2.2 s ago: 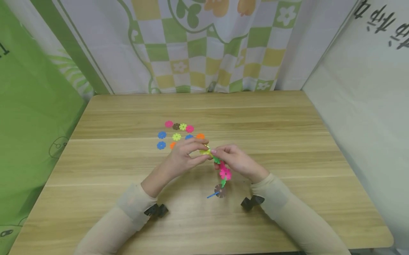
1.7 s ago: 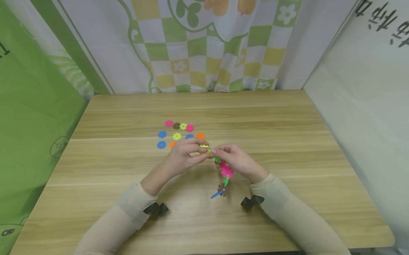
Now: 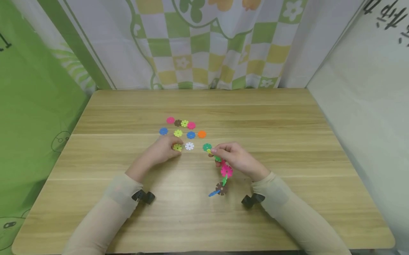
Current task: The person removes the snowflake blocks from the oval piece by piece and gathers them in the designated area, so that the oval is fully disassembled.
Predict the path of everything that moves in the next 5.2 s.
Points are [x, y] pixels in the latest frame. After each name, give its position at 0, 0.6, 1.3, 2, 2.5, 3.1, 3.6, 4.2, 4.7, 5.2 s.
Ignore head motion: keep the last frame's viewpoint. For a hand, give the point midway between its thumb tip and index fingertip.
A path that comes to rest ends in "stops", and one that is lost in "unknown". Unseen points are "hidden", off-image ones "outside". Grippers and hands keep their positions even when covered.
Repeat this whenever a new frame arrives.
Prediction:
yellow snowflake block: [210, 152] [209, 153] [207, 155] [206, 154] [205, 155] [204, 155] [193, 146] [188, 149] [188, 154] [188, 156]
light green snowflake block: [218, 159] [216, 160] [214, 162] [212, 157] [212, 158] [211, 157] stops
pink snowflake block: [224, 164] [223, 166] [220, 167] [220, 159] [219, 160] stops
pink snowflake block: [227, 171] [225, 173] [223, 174] [225, 165] stops
light green snowflake block: [225, 181] [224, 182] [223, 183] [230, 174] [229, 175] [229, 173] [230, 172] [228, 173] stops
brown snowflake block: [220, 189] [220, 190] [220, 191] [230, 183] [230, 183] [229, 181] [229, 180] [228, 181] stops
blue snowflake block: [214, 193] [214, 195] [215, 197] [227, 191] [227, 191] [226, 189] stops
left hand: [185, 149] [199, 150] [212, 158] [212, 157] [212, 157] [210, 158] [203, 149] [195, 151] [194, 155] [200, 154]

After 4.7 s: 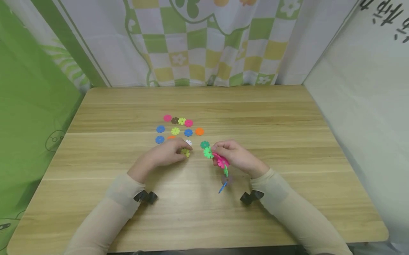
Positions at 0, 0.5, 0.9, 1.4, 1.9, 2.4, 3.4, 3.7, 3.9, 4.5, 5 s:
light green snowflake block: [208, 152] [207, 152] [205, 153] [202, 151] [199, 150] [201, 149] [192, 149] [171, 148] [161, 145] [165, 154] hidden
pink snowflake block: [217, 157] [215, 156] [213, 157] [211, 156] [208, 153] [209, 154] [209, 153] [209, 153] [208, 153] stops
pink snowflake block: [222, 162] [220, 162] [219, 163] [216, 161] [215, 158] [215, 159] [217, 158] [217, 158] [216, 158] stops
light green snowflake block: [226, 171] [225, 172] [223, 172] [221, 168] [222, 163] [223, 163] [225, 162] [225, 162] [224, 162] [224, 162] [220, 162]
brown snowflake block: [226, 179] [224, 180] [222, 181] [221, 178] [226, 168] [228, 169] [230, 168] [231, 168] [230, 168] [229, 167] [226, 169]
blue snowflake block: [223, 187] [222, 187] [220, 189] [219, 185] [224, 178] [226, 178] [229, 176] [229, 177] [228, 176] [228, 176] [225, 177]
left hand: [192, 153] [198, 152] [210, 156] [210, 154] [208, 153] [211, 152] [202, 147] [181, 142] [173, 148] [171, 142] [196, 151]

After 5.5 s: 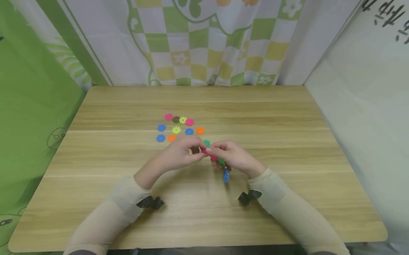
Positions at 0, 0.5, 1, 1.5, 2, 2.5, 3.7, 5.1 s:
pink snowflake block: [205, 152] [203, 148] [202, 150] [201, 151] [202, 150] [195, 148] [176, 147] hidden
pink snowflake block: [214, 158] [209, 150] [208, 154] [208, 154] [208, 154] [209, 152] [210, 151] [206, 153]
left hand: [210, 155] [206, 151] [209, 152] [209, 153] [208, 153] [205, 153] [187, 148] [211, 154]

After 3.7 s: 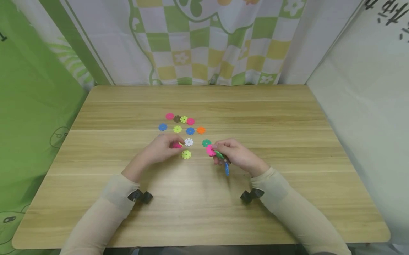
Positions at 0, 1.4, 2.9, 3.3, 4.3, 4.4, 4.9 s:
pink snowflake block: [177, 146] hidden hidden hidden [177, 161] stops
pink snowflake block: [211, 150] [206, 152] [201, 150] [201, 151] [179, 140] [171, 136] [151, 133]
light green snowflake block: [219, 154] [216, 156] hidden hidden [207, 149] stops
left hand: [188, 148] [212, 154] [210, 151] [210, 151] [190, 142] [181, 139] [160, 134]

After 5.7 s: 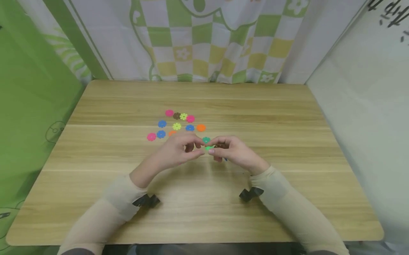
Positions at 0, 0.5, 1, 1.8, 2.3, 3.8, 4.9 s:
light green snowflake block: [208, 148] [204, 144] [202, 146] [204, 145] [202, 145] [149, 122] [149, 124]
brown snowflake block: [217, 145] [212, 142] [211, 143] [211, 145] [209, 145] [212, 144] [206, 140]
blue snowflake block: [226, 159] [220, 149] [217, 151] [216, 153] [214, 153] [219, 151] [213, 143]
left hand: [206, 150] [204, 146] [207, 149] [209, 149] [206, 148] [158, 122] [206, 142]

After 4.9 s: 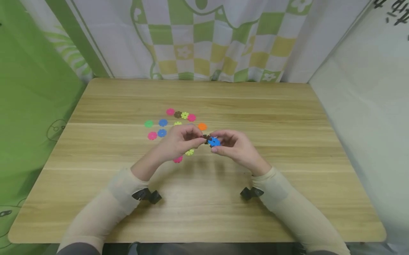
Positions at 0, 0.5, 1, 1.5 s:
brown snowflake block: [207, 140] [205, 144] [200, 138] [156, 110]
left hand: [207, 142] [211, 144] [205, 138] [161, 108]

